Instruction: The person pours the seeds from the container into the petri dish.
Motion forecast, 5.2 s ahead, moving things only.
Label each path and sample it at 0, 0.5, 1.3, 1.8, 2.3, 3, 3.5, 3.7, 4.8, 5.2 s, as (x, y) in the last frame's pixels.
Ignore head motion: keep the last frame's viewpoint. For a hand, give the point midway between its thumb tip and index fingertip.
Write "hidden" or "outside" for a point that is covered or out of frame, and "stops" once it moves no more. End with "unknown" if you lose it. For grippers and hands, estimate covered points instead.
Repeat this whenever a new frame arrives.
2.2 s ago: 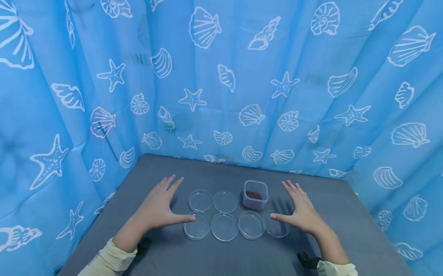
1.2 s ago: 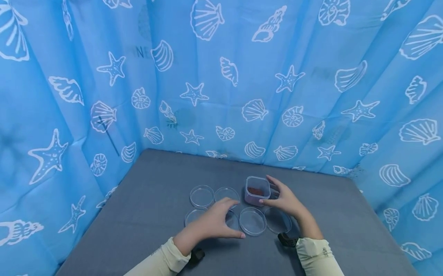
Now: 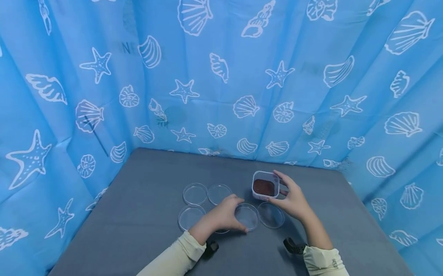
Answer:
clear square plastic seed container: (265, 186) (266, 195) (259, 200) (256, 201) (255, 201) (255, 201) (260, 184) (258, 184) stops
right hand: (274, 184) (275, 195) (266, 202) (264, 202) (263, 201) (263, 202) (268, 184) (266, 180) (274, 193) (279, 212)

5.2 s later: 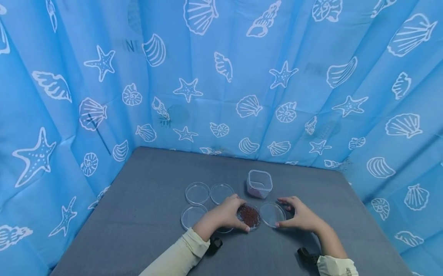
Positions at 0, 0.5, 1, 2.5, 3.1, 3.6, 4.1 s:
clear round petri dish lid: (273, 215) (273, 215) (275, 211) (264, 213) (255, 214) (251, 214) (250, 215)
right hand: (281, 212) (281, 217) (285, 208) (264, 214) (257, 217) (252, 220) (251, 220)

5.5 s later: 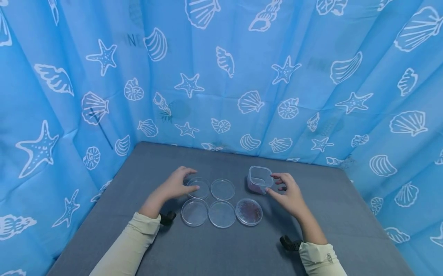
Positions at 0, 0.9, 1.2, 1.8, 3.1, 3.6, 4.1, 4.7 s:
clear square plastic seed container: (260, 180) (260, 179) (259, 180) (257, 180) (256, 181) (256, 181) (254, 176) (229, 173)
left hand: (202, 180) (194, 187) (196, 188) (198, 186) stops
right hand: (272, 182) (267, 176) (267, 177) (265, 177) (264, 180) (264, 180) (263, 175) (237, 171)

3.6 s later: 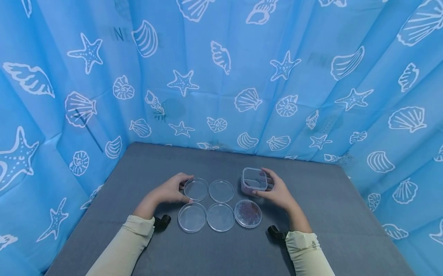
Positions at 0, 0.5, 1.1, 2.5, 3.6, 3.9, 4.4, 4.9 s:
clear square plastic seed container: (254, 182) (253, 177) (227, 174) (206, 179) (202, 180) (202, 180) (203, 179) (212, 175)
right hand: (262, 180) (261, 176) (234, 173) (209, 178) (206, 178) (207, 178) (207, 178) (219, 174)

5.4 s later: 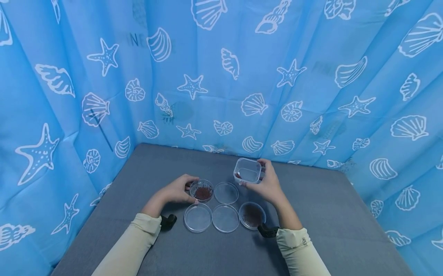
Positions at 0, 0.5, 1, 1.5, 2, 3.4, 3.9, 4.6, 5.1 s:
clear square plastic seed container: (248, 172) (263, 180) (266, 184) stops
right hand: (255, 172) (271, 178) (274, 181) (273, 176) (247, 176) (227, 190) (227, 189) (231, 185) (230, 185)

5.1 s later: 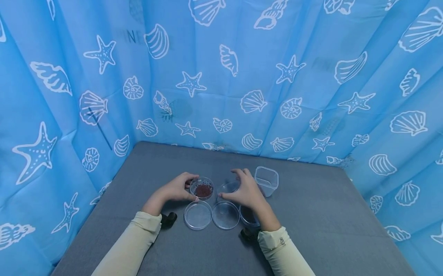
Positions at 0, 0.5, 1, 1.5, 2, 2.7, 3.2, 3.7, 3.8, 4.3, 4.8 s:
clear round petri dish lid: (228, 186) (228, 186) (229, 185) (221, 188) (209, 187) (207, 187) (203, 186) stops
right hand: (229, 182) (226, 183) (226, 185) (220, 190) (210, 188) (207, 189) (208, 190) (208, 190) (208, 190) (210, 190) (234, 180)

